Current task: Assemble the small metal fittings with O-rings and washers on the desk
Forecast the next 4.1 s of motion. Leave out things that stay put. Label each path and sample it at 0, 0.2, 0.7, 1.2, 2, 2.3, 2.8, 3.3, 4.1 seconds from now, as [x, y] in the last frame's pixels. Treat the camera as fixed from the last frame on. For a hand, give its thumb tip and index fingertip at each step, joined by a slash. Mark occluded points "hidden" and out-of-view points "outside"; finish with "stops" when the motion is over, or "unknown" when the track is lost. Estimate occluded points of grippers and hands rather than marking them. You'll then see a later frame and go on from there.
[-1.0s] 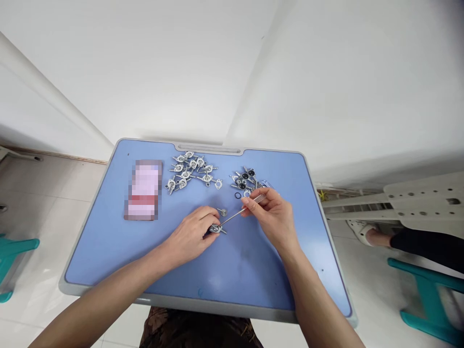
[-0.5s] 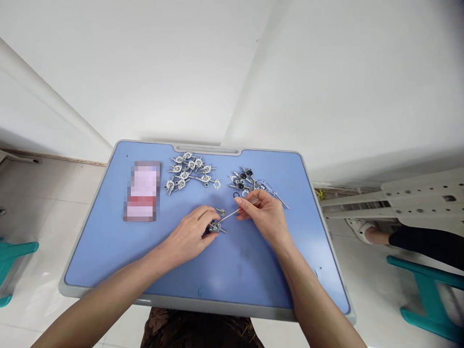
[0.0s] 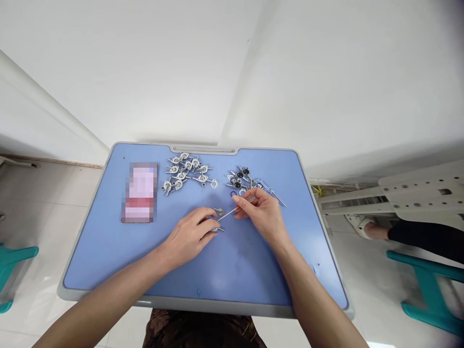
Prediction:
small screwdriver with clear and red handle: [239, 207] [240, 205] [258, 207] [257, 217] [231, 226] [231, 221] stops
small metal fitting with prongs: [216, 228] [216, 227] [214, 226] [215, 232] [213, 225] [213, 220] [212, 217] stops
left hand: [215, 229]/[220, 229] [215, 229]/[221, 227] [214, 229]/[225, 214] [207, 225]/[220, 213] [208, 225]/[207, 228] [207, 220]/[206, 223] [206, 217]/[206, 222] [211, 221]/[211, 214] [207, 220]/[214, 211]
right hand: [233, 196]/[242, 199] [237, 191]/[244, 195] [262, 188]/[261, 185] [256, 191]/[253, 189] [221, 227]/[221, 233] [220, 222]/[221, 227] [221, 220]/[215, 217] [220, 219]/[214, 216] [217, 218]/[214, 209]

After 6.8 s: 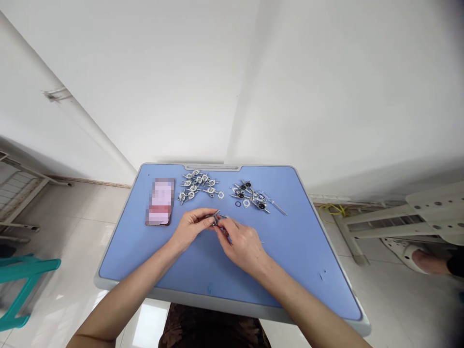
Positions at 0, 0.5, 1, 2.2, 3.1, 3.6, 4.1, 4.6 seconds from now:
small screwdriver with clear and red handle: [226, 233] [231, 233] [228, 240] [233, 243] [278, 270] [260, 278] [247, 266] [267, 222]
small metal fitting with prongs: [215, 220] [218, 222] [215, 231] [218, 234] [218, 239] [218, 236] stops
left hand: [217, 219]/[218, 211] [218, 224]/[218, 217] [213, 231]/[214, 230] [216, 236]/[218, 234] [215, 238]/[219, 239] [215, 236]/[220, 235] stops
right hand: [220, 227]/[219, 229] [227, 226]/[225, 229] [222, 235]/[222, 239] [228, 237]/[228, 243] [244, 269]/[229, 257] [228, 289]/[214, 270] [237, 283]/[233, 289] [268, 199]/[264, 207]

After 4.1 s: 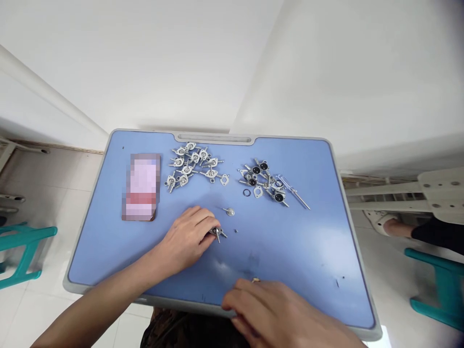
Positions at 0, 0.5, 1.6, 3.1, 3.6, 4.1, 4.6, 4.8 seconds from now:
small screwdriver with clear and red handle: [255, 285] [291, 227] [260, 208] [249, 213] [248, 214] [246, 217] stops
right hand: [242, 312]/[235, 315] [300, 196]/[288, 204] [263, 193]/[266, 180] [253, 203]/[259, 183] [251, 204]/[258, 185] [247, 208]/[254, 187] [247, 213]/[254, 191] [249, 213]/[255, 192]

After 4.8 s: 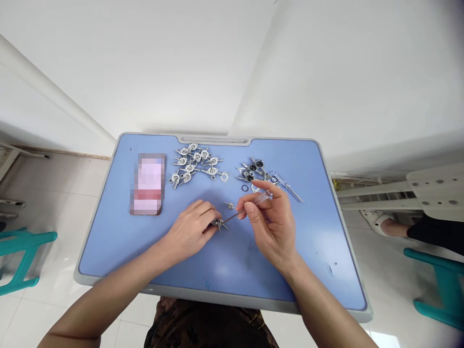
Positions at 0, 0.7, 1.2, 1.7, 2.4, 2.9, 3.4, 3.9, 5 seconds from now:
small screwdriver with clear and red handle: [246, 208] [244, 212] [235, 221] [238, 216] [232, 219] [226, 217] [227, 208] [226, 203] [233, 212]
small metal fitting with prongs: [219, 223] [219, 223] [219, 222] [217, 221] [216, 219] [215, 217] [213, 213] [212, 210] [215, 208]
left hand: [215, 223]/[221, 222] [216, 223]/[221, 221] [216, 222]/[221, 221] [216, 222]/[220, 220] [216, 220]/[220, 220] [212, 218]/[216, 217] [213, 214]/[217, 211] [215, 212]/[217, 208] [216, 212]/[219, 207]
right hand: [248, 203]/[253, 184] [244, 211]/[248, 191] [235, 221]/[233, 206] [235, 211]/[238, 195] [232, 212]/[232, 195] [226, 208]/[219, 193] [227, 202]/[227, 173] [222, 201]/[222, 185] [232, 202]/[232, 184]

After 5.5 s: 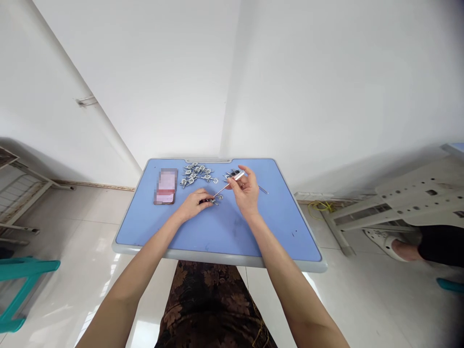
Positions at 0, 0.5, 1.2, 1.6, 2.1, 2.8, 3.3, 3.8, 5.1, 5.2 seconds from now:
small screwdriver with clear and red handle: [229, 185] [219, 191] [215, 191] [215, 191] [211, 191] [212, 189] [213, 190] [214, 190] [226, 187] [226, 187]
right hand: [230, 179]/[238, 166] [219, 187]/[220, 173] [216, 189]/[216, 175] [216, 188]/[215, 176] [214, 189]/[205, 178] [214, 186]/[208, 175] [213, 187]/[211, 181] [216, 187]/[210, 175] [230, 181]/[228, 173] [229, 183]/[226, 175]

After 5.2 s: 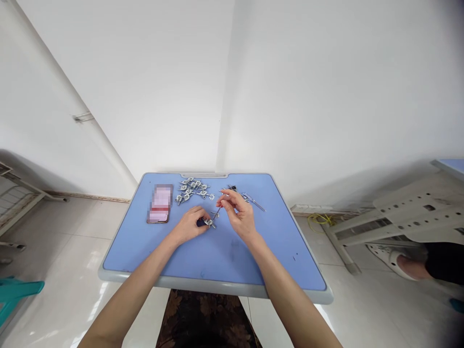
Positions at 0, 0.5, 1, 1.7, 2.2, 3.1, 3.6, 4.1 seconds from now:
right hand: [223, 202]/[220, 194] [221, 205]/[216, 197] [221, 207]/[214, 198] [218, 208]/[212, 199] [213, 208]/[208, 199] [215, 204]/[214, 199] [221, 206]/[213, 195] [219, 204]/[216, 200]

